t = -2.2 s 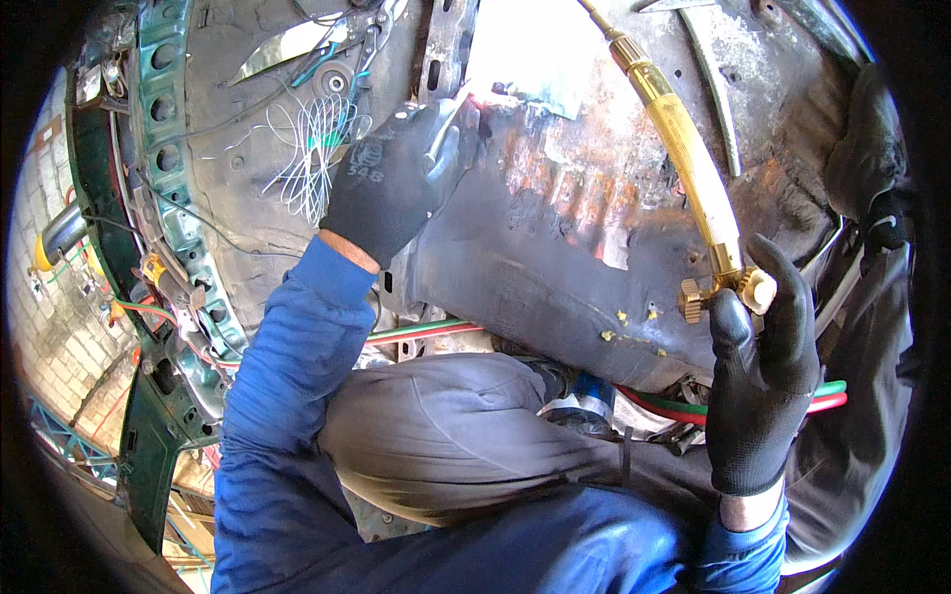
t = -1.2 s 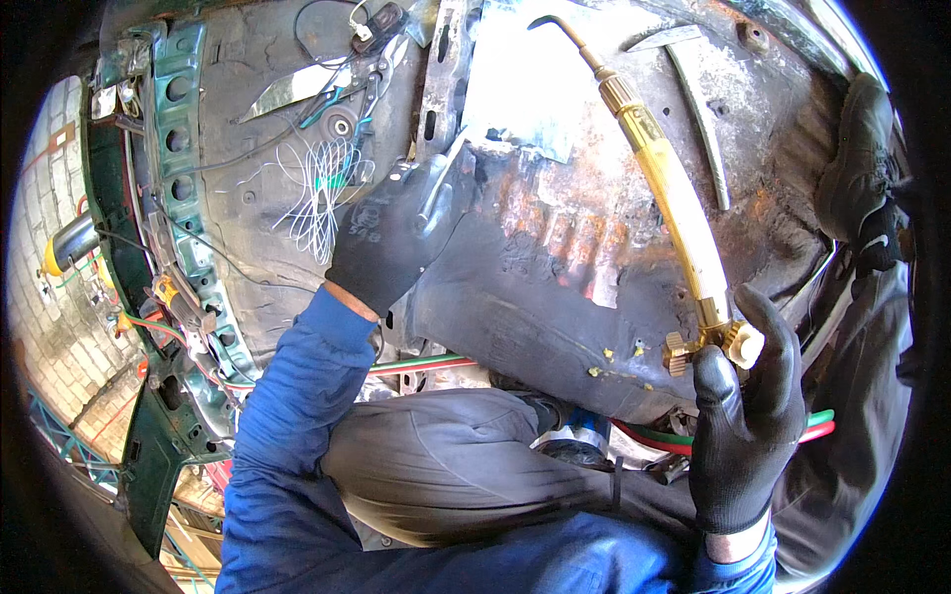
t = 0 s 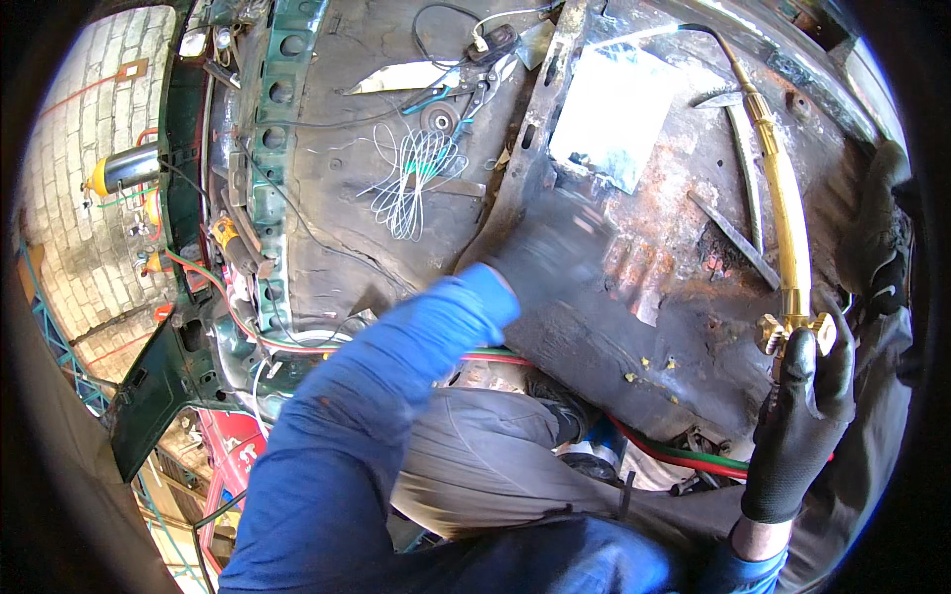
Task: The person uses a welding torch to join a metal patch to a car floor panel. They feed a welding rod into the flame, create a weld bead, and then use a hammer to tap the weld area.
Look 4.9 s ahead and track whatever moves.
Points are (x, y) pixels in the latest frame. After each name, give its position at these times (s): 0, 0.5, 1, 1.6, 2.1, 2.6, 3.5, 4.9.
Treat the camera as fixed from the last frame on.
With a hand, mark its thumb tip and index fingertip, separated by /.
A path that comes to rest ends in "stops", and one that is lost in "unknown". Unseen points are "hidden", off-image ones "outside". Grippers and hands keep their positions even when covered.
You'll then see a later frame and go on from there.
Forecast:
brass welding torch: (785, 205) (764, 213) (702, 243) (667, 269) (640, 268) stops
coil of silver welding wire: (412, 175) (413, 164) (371, 200) (509, 255) (520, 245) stops
left hand: (587, 262)/(588, 243) (421, 194)/(384, 157) (398, 253)/(400, 222) (503, 251)/(511, 257) (513, 252)/(520, 246) stops
right hand: (803, 328)/(819, 298) (793, 322)/(789, 310) (737, 334)/(714, 339) (694, 346)/(671, 349) (666, 334)/(650, 351) (663, 328)/(642, 342) (660, 323)/(644, 329) (662, 324)/(643, 330)

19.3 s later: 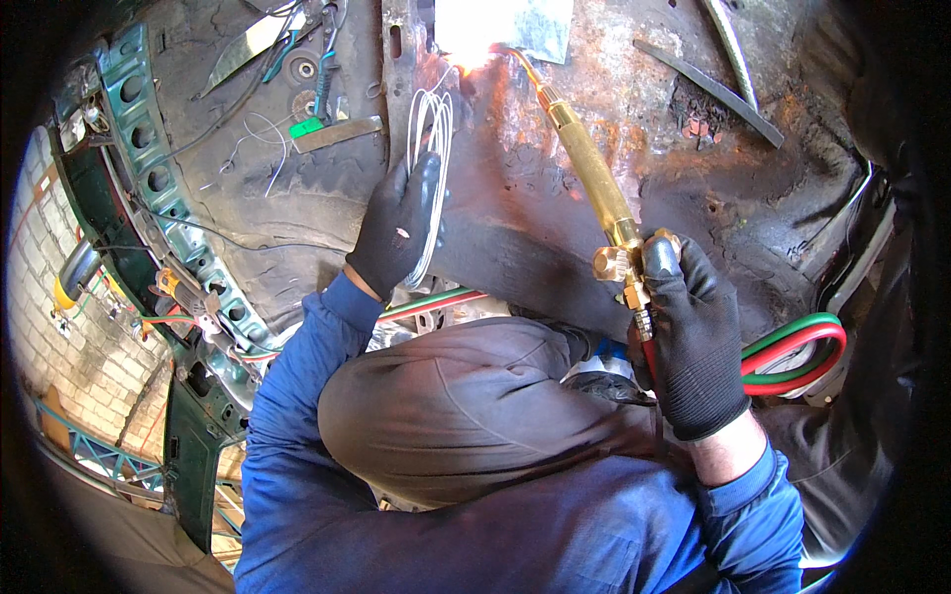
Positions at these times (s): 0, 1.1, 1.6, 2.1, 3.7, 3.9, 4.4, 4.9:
left hand: (429, 170)/(438, 161) (432, 167)/(442, 163) (426, 162)/(443, 169) (424, 161)/(442, 176) (426, 165)/(444, 185) (427, 159)/(441, 180) (425, 169)/(438, 164) (425, 160)/(440, 180)

